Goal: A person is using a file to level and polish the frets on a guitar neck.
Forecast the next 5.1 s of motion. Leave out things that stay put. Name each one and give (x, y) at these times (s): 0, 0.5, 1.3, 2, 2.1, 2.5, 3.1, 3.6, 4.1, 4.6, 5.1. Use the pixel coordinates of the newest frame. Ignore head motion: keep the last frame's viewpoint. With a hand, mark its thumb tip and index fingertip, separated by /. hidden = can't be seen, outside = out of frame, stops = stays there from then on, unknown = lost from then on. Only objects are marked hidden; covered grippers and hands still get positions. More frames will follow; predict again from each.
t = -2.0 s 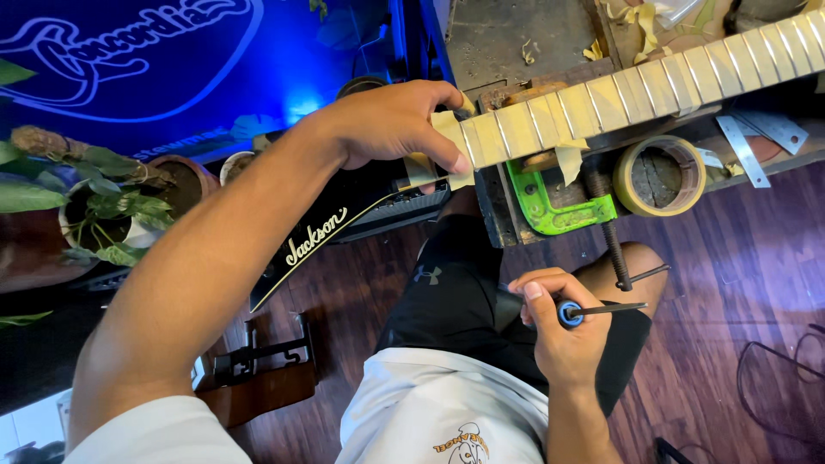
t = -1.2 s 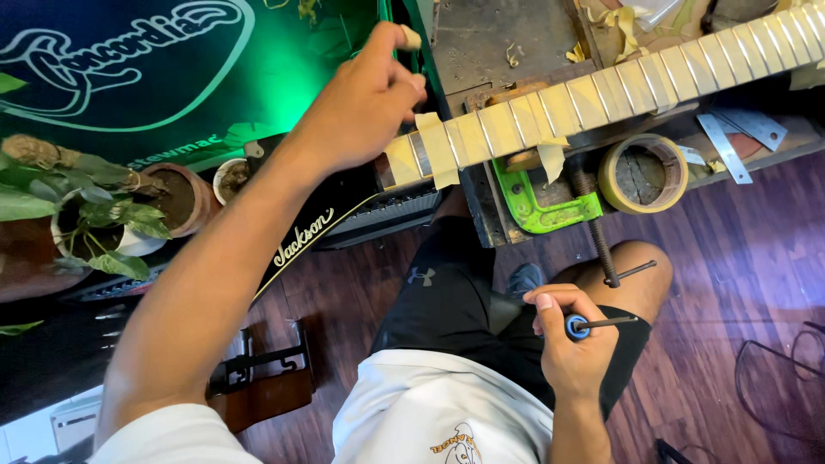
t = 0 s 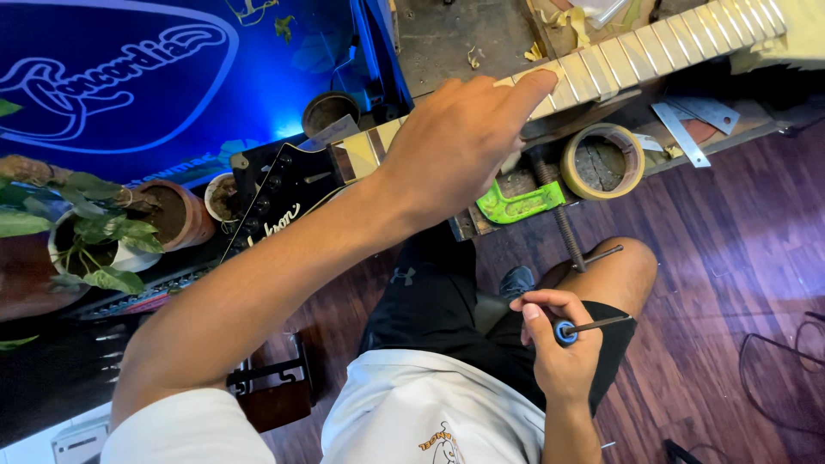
metal file with blue and black handle: (571, 330) (542, 249) (468, 176) (472, 181) (473, 181) (474, 181) (474, 181) (473, 182) (469, 186) stops
short strip of masking tape: (511, 160) (466, 233) (395, 145) stops
left hand: (499, 133)/(539, 97) (451, 219)/(478, 154) (395, 116)/(392, 53) (396, 117)/(390, 56) (399, 116)/(394, 55) (398, 118)/(387, 50) (400, 116)/(387, 48) (397, 117)/(385, 49) (397, 122)/(386, 55) (398, 121)/(391, 57) (398, 117)/(389, 62)
right hand: (531, 306)/(529, 299) (482, 244)/(494, 206) (403, 166)/(426, 151) (408, 171)/(433, 154) (408, 172)/(433, 155) (410, 173)/(435, 156) (409, 173)/(437, 155) (410, 174)/(435, 156) (407, 176)/(433, 160) (405, 176)/(433, 167) (405, 178)/(443, 176)

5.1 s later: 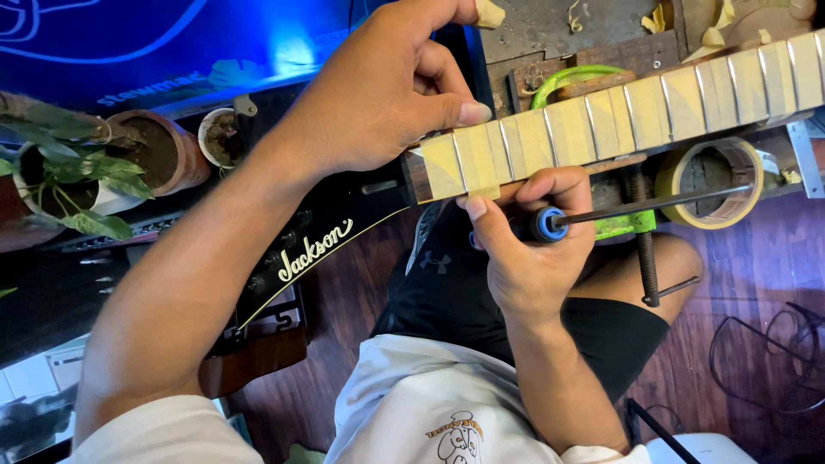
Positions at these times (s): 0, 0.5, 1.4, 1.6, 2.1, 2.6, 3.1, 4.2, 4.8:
metal file with blue and black handle: (559, 222) (592, 274) (577, 325) (560, 327) (577, 287) (520, 279) (530, 276) (527, 259) (523, 276)
left hand: (485, 116)/(489, 36) (483, 159)/(489, 73) (478, 194)/(519, 115) (520, 275)/(515, 254) (468, 206)/(462, 162) (455, 195)/(453, 166) (452, 194)/(457, 159) (453, 191)/(467, 179) (433, 191)/(470, 184)
right hand: (479, 196)/(530, 202) (519, 247)/(556, 259) (527, 314)/(541, 290) (518, 319)/(526, 282) (553, 350)/(593, 284) (523, 343)/(589, 362) (530, 335)/(596, 357) (540, 344)/(521, 351) (548, 367)/(525, 383)

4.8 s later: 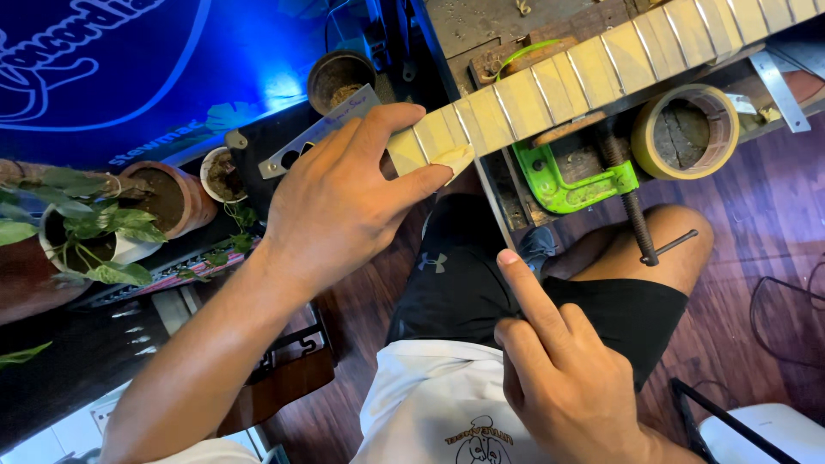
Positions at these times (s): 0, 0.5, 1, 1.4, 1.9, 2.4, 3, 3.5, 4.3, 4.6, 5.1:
metal file with blue and black handle: (508, 247) (512, 253) (493, 197) (496, 205) (473, 151) (481, 171) (507, 238) (487, 181) (484, 190) (501, 226) (469, 142)
left hand: (408, 180)/(439, 166) (437, 181)/(418, 123) (423, 189)/(440, 151) (432, 186)/(434, 141) (424, 183)/(437, 166) (422, 188)/(438, 157) (438, 193)/(417, 123) (405, 184)/(436, 177) (419, 185)/(433, 167) (423, 189)/(434, 165) (424, 183)/(431, 158)
right hand: (546, 333)/(525, 351) (552, 339)/(533, 361) (523, 294)/(515, 306) (525, 305)/(515, 315) (495, 246)/(488, 254) (509, 271)/(498, 283) (533, 316)/(520, 334) (529, 293)/(511, 290) (520, 287)/(506, 305) (535, 320)/(520, 341) (493, 263)/(485, 252)

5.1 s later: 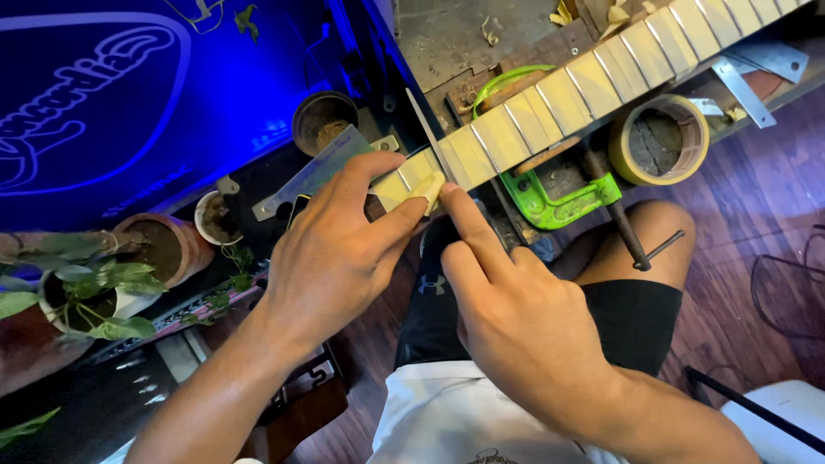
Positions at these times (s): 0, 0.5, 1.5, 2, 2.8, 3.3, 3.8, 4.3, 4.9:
metal file with blue and black handle: (451, 180) (452, 184) (505, 277) (526, 266) (510, 279) (481, 215) (518, 293) (476, 216) (512, 278)
left hand: (413, 223)/(417, 200) (412, 221)/(414, 202) (410, 227)/(428, 222) (399, 230)/(424, 221) (411, 227)/(428, 218) (416, 222)/(430, 219) (429, 226)/(411, 186) (434, 228)/(402, 169) (434, 228)/(410, 172)
right hand: (488, 292)/(479, 285) (492, 287)/(485, 293) (557, 356)/(545, 388) (559, 330)/(584, 360) (545, 338)/(577, 347) (519, 263)/(555, 260) (557, 352)/(599, 344) (510, 264)/(539, 271) (554, 336)/(582, 361)

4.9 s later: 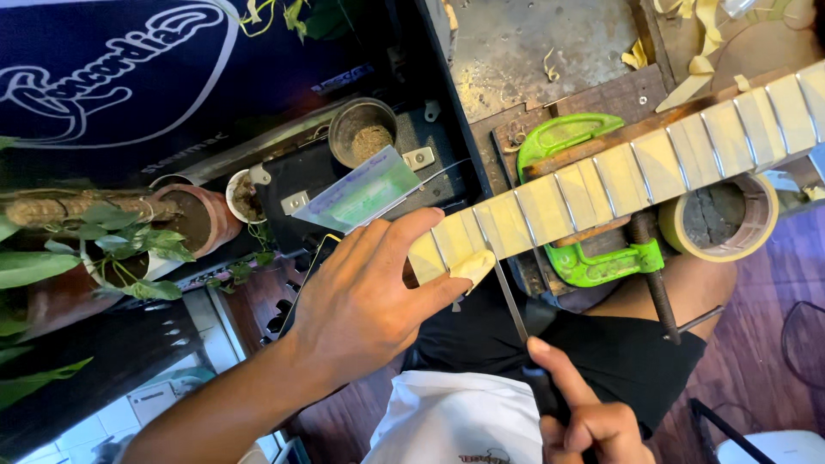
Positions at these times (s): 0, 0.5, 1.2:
metal file with blue and black handle: (527, 345) (506, 302) (524, 350)
right hand: (561, 415)/(585, 454) (538, 377)/(550, 392) (546, 416)/(582, 425)

